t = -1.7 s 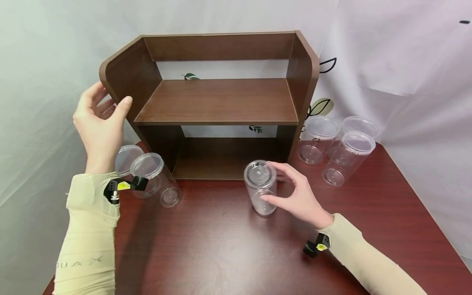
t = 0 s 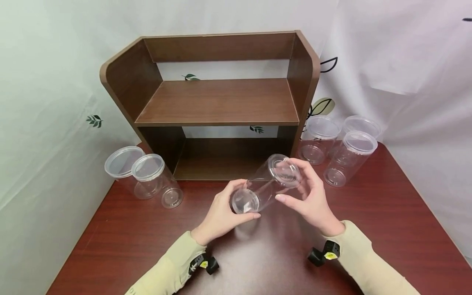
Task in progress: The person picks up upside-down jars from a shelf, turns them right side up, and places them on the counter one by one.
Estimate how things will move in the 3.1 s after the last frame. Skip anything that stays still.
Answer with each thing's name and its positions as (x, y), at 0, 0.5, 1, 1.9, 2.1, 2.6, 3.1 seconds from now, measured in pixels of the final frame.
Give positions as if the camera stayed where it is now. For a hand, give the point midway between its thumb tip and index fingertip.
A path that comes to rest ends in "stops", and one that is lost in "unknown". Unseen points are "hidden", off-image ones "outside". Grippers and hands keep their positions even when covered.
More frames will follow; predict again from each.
clear plastic jar with lid: (265, 185) (260, 180) (242, 181) (201, 180) (199, 180) stops
left hand: (251, 201) (240, 194) (216, 179) (194, 174) (191, 174) (183, 170) unknown
right hand: (279, 179) (293, 166) (318, 134) (303, 110) stops

